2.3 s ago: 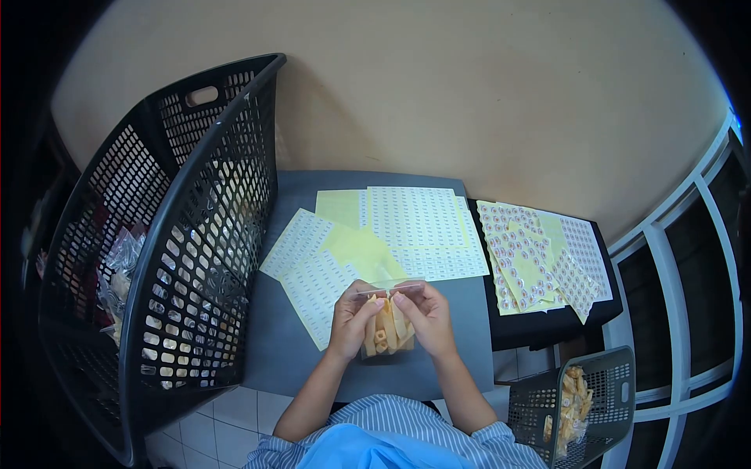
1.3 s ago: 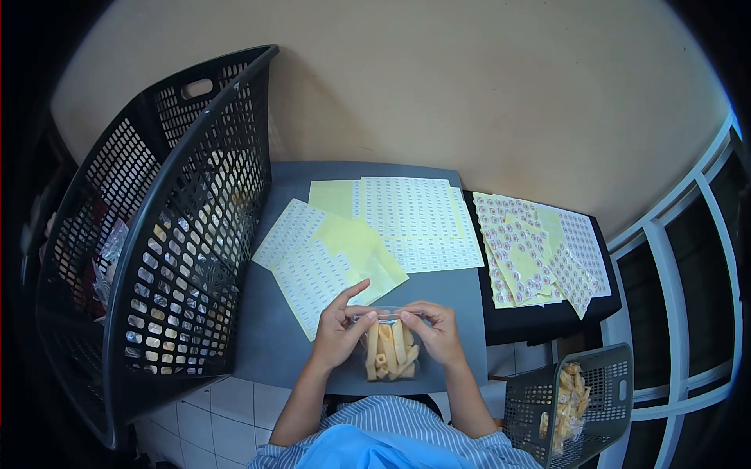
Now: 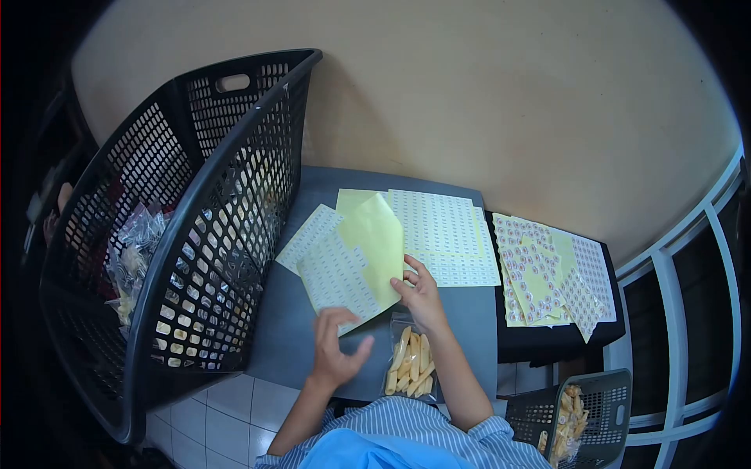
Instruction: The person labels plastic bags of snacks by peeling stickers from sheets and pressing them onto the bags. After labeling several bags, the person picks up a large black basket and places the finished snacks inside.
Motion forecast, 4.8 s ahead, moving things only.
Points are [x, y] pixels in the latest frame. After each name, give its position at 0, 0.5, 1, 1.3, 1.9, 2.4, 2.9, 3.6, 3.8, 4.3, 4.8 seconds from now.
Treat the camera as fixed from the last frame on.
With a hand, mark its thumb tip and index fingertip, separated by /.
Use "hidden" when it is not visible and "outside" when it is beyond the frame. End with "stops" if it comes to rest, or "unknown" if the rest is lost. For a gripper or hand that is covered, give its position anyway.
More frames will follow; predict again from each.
clear bag of tube snacks: [411, 361] [411, 361] [411, 361] [411, 361] [411, 361] [411, 361] [411, 361] [425, 339] [426, 338] [430, 347] [427, 352]
yellow sheet of small white labels: [356, 263] [375, 275] [372, 292] [358, 304] [353, 292] [350, 250] [364, 266] stops
small white label: hidden hidden hidden [403, 283] [403, 280] [448, 296] [478, 284] [466, 288] [447, 304] [423, 316] [417, 319]
left hand: [369, 338]/[351, 313] [387, 342]/[390, 296] [383, 344]/[397, 313] [381, 345]/[391, 312] [377, 334]/[386, 302] [337, 275]/[344, 262] [336, 297]/[360, 293] [418, 317]/[424, 313] [421, 316]/[427, 313] [427, 326]/[433, 320] [422, 322]/[425, 327]
right hand: [392, 280]/[404, 257] [419, 294]/[418, 272] [420, 285]/[426, 261] [409, 292]/[414, 268] [411, 287]/[412, 278] [443, 316]/[453, 298] [461, 314]/[478, 290] [457, 311]/[468, 290] [454, 310]/[459, 302] [434, 320]/[437, 317] [430, 324]/[440, 318]

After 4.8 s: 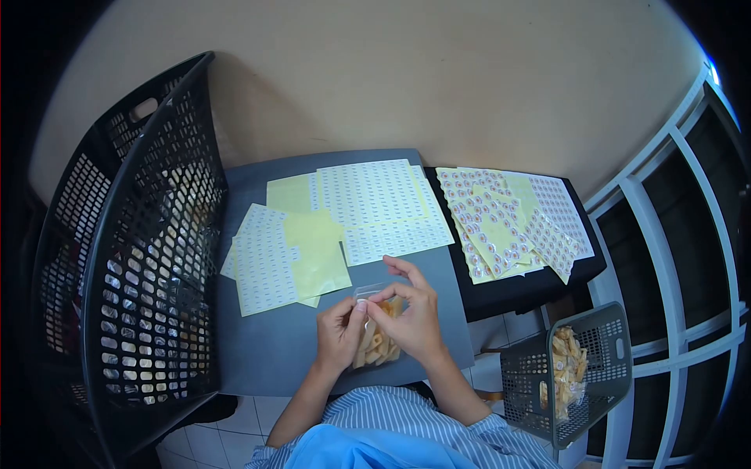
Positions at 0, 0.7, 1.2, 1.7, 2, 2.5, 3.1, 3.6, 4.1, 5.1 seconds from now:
clear bag of tube snacks: [378, 335] [378, 326] [377, 344] [377, 344] [377, 344] [377, 344] [377, 344] [377, 344] [377, 344] [389, 312]
small white label: [361, 301] [358, 298] [355, 296] [355, 296] hidden hidden hidden hidden hidden [375, 281]
yellow sheet of round logo stickers: [489, 232] [490, 227] [492, 227] [457, 227] [392, 261] [348, 254] [347, 256] [357, 261] [349, 253] [495, 226]
round logo sticker: hidden hidden hidden hidden [376, 313] [361, 315] [360, 320] [359, 324] [445, 310] hidden
left hand: [363, 305]/[370, 308] [351, 292]/[359, 301] [369, 300]/[353, 273] [384, 302]/[389, 273] [350, 290]/[360, 272] [330, 293]/[345, 273] [343, 294]/[343, 278] [350, 294]/[351, 277] [343, 285]/[341, 267] [395, 337]/[364, 296]
right hand: [371, 306]/[381, 297] [485, 262]/[495, 250] [491, 259]/[491, 254] [469, 296]/[464, 294] [431, 326]/[431, 323] [368, 312]/[365, 298] [363, 311]/[365, 303] [368, 335]/[368, 329] [429, 324]/[441, 315] [516, 249]/[542, 240]

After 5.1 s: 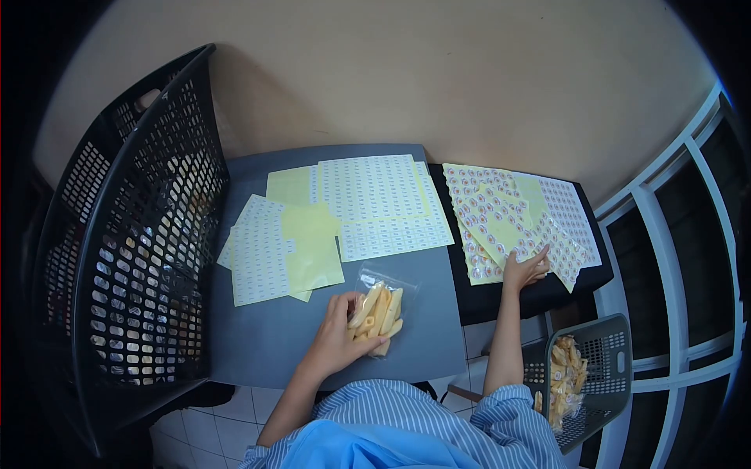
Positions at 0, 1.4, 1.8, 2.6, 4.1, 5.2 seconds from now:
clear bag of tube snacks: [378, 312] [361, 290] [361, 291] [365, 298] hidden hidden
small white label: [367, 279] [345, 257] [346, 258] [350, 262] hidden hidden
yellow sheet of round logo stickers: [499, 227] [484, 233] [484, 233] [484, 233] [484, 233] hidden
large black plastic basket: [124, 246] [124, 246] [124, 246] [124, 246] [124, 246] [110, 289]
left hand: [383, 338]/[354, 293] [373, 317]/[356, 278] [364, 308]/[356, 277] [368, 311]/[361, 281] [282, 391]/[271, 359] unknown
right hand: [520, 253]/[547, 246] [366, 296]/[373, 290] [367, 302]/[374, 291] [370, 295]/[387, 266] [587, 255]/[603, 250] [156, 190]/[158, 185]

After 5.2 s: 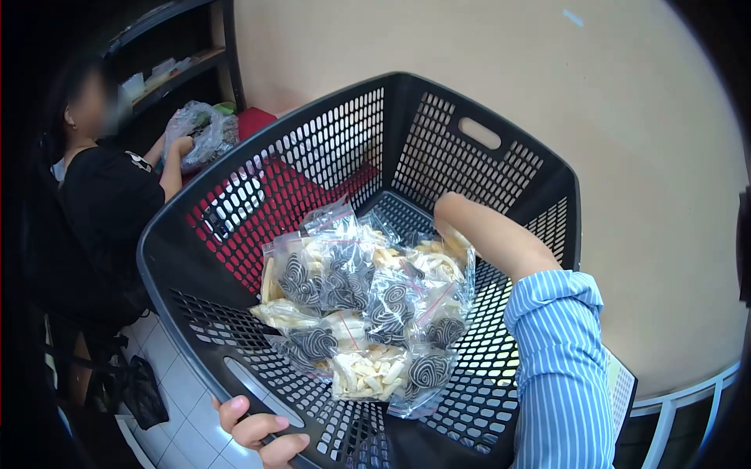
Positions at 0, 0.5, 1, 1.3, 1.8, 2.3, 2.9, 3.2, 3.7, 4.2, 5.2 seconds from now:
large black plastic basket: [366, 287] [367, 281] [363, 282] [364, 281] [364, 284] [367, 287] [369, 288] [375, 287] [392, 291] [372, 297] [363, 280]
small bags of pale snacks: hidden [396, 190] [393, 210] stops
bunch of bagged yellow snacks: [446, 247] [451, 244] [450, 256] [451, 262] [445, 224] [426, 237] [440, 210] [550, 91] [556, 331] hidden hidden
left hand: [327, 468]/[287, 442] [310, 442]/[286, 443] outside/[314, 454] outside/[311, 448] [319, 455]/[287, 449] outside/[304, 438] outside/[305, 445] outside/[284, 436] outside/[278, 430] outside/[287, 431] outside/[280, 434]
right hand: [435, 217]/[436, 212] [414, 174]/[409, 155] [430, 264]/[424, 243] [434, 268]/[428, 252] [453, 227]/[453, 216] [412, 242]/[419, 229] [423, 209]/[430, 194] [553, 72]/[529, 64] [568, 319]/[553, 319] [550, 298]/[553, 286] [404, 249]/[415, 235]

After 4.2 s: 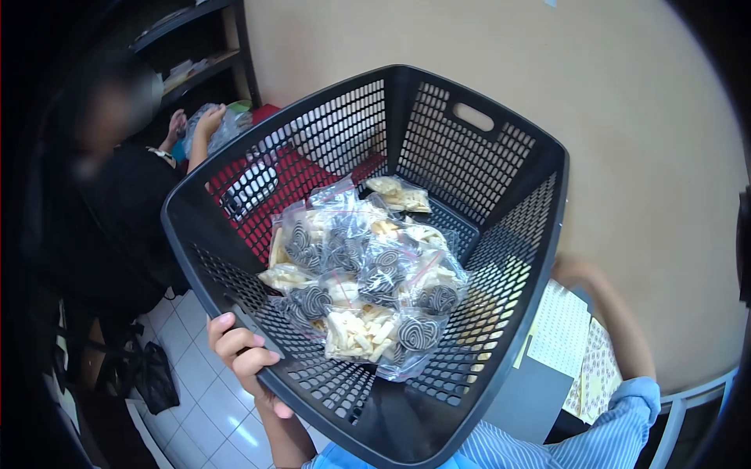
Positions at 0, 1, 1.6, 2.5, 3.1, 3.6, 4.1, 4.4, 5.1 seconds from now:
large black plastic basket: [366, 260] [352, 230] [363, 227] [389, 234] [402, 236] [370, 234] [344, 232] [349, 228] [354, 228]
bunch of bagged yellow snacks: [378, 219] [378, 219] [387, 205] [598, 94] hidden hidden hidden hidden hidden
bags of white sticks and spiral snacks: hidden hidden hidden hidden hidden [354, 197] [329, 219] [339, 224] [321, 228]
left hand: [293, 425]/[266, 355] [291, 416]/[261, 362] [284, 410]/[255, 364] [287, 399]/[250, 358] [266, 405]/[237, 348] [282, 403]/[255, 360] [281, 403]/[254, 365] [279, 401]/[253, 360] [284, 403]/[263, 359]
right hand: [544, 271]/[550, 262] [402, 222]/[415, 212] [388, 203]/[382, 194] [634, 109]/[631, 110] [520, 269]/[525, 268] [405, 160]/[390, 118] [389, 251]/[370, 237] [402, 213]/[402, 208] [344, 223]/[342, 227]

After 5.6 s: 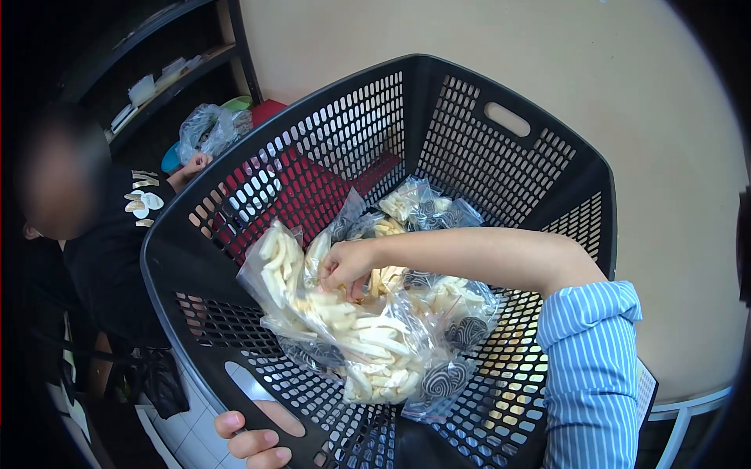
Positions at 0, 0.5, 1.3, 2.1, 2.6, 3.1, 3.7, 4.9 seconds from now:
large black plastic basket: [378, 276] [371, 279] [354, 282] [364, 275] [384, 289] [429, 302] [424, 308] [376, 282]
bunch of bagged yellow snacks: [388, 252] [377, 254] [371, 255] [395, 206] [528, 89] [599, 277] hidden hidden
bags of white sticks and spiral snacks: [293, 267] [338, 262] stops
left hand: outside/[286, 445] outside/[287, 446] outside/[285, 450] outside/[285, 450] outside/[282, 447] outside/[268, 440] outside/[276, 451] outside/[281, 448]
right hand: [331, 283]/[330, 289] [380, 236]/[397, 234] [368, 250]/[394, 228] [389, 202]/[395, 189] [553, 80]/[528, 69] [613, 272]/[602, 265] [551, 282]/[555, 280] [404, 277]/[416, 265]

